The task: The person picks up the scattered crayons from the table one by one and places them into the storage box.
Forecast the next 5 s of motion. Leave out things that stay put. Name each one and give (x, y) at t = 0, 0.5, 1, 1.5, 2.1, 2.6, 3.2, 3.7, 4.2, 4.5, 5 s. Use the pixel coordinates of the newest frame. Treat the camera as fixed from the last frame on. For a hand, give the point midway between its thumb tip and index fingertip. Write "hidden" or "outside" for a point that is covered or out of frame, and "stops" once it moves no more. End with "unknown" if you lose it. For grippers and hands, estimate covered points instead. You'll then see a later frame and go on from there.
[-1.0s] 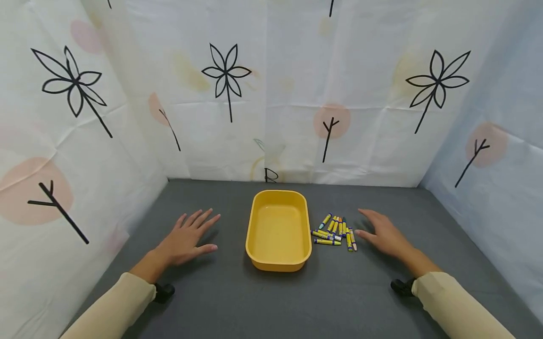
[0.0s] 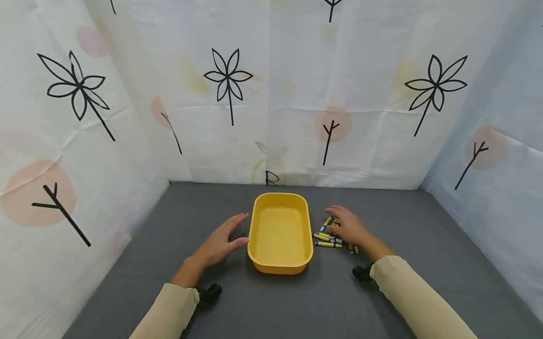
light blue crayon: (326, 224) (325, 225) (321, 223) (319, 203) (298, 193) (279, 206) (280, 219) stops
right hand: (326, 220) (322, 225) (323, 225) (320, 207) (298, 196) (281, 209) (279, 208) (301, 197) (326, 216) (331, 226) (330, 228)

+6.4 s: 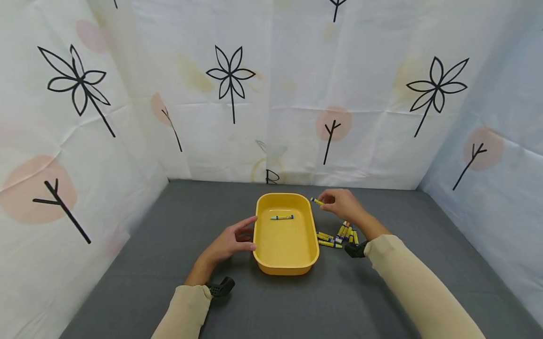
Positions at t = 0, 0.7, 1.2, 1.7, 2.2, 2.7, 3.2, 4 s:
yellow crayon: (319, 202) (291, 199) (278, 211) (283, 221) stops
right hand: (319, 206) (291, 204) (281, 213) (286, 206) (311, 203) (324, 224) (327, 236) (328, 228)

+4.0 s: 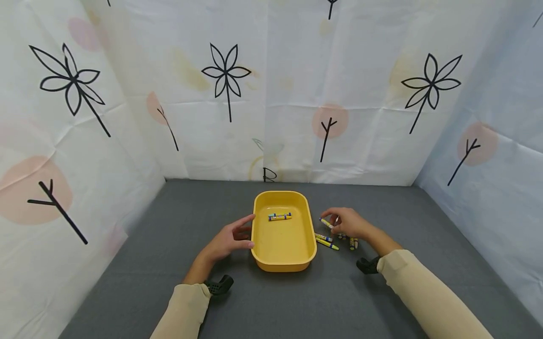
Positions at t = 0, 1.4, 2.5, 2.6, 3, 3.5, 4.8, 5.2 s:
pale pink crayon: (328, 225) (287, 204) (277, 228) stops
right hand: (325, 225) (284, 203) (286, 204) (290, 202) (309, 201) (318, 215) (324, 235) (326, 225)

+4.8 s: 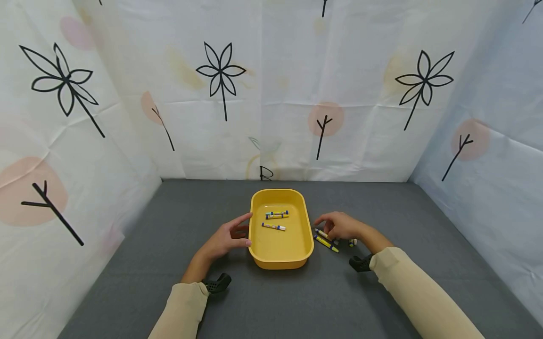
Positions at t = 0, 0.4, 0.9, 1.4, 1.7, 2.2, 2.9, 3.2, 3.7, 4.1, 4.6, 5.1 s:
gray crayon: (323, 234) (325, 226) (313, 206) (291, 199) (283, 205) (276, 217) (279, 222) stops
lime green crayon: (327, 244) (327, 244) (327, 244) (327, 244) (327, 244) (327, 244) (327, 244) (327, 244) (327, 244) (328, 245) (330, 245) (325, 221)
right hand: (321, 232) (322, 222) (310, 204) (290, 199) (280, 203) (275, 210) (292, 201) (308, 205) (318, 227) (319, 238) (319, 241) (318, 216)

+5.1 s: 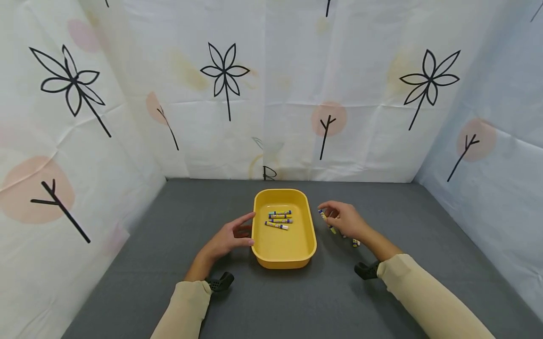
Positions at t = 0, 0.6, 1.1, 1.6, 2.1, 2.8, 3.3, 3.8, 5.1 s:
lime green crayon: (327, 221) (307, 200) (288, 199) (283, 207) (282, 220) stops
black crayon: (348, 226) (348, 226) (348, 226) (348, 226) (348, 226) (348, 226) (348, 226) (348, 225) (334, 203)
right hand: (321, 216) (303, 194) (282, 194) (276, 204) (280, 203) (314, 196) (337, 209) (342, 217) (329, 197)

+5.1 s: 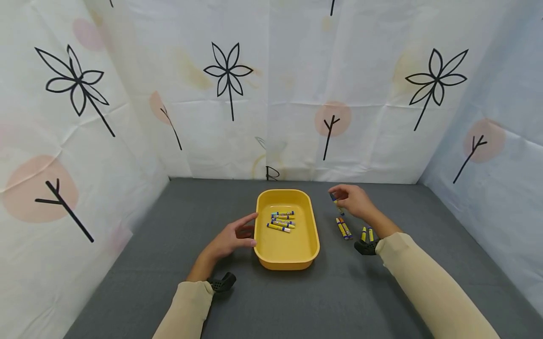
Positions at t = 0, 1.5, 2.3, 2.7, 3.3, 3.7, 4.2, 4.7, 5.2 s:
black crayon: (337, 204) (281, 223) (280, 232) stops
peach crayon: (371, 235) (371, 235) (371, 235) (371, 235) (371, 235) (371, 235) (372, 242) (372, 240) (360, 220)
right hand: (333, 198) (276, 216) (302, 198) (326, 203) (353, 217) (362, 225) (367, 232) (368, 229) (358, 213)

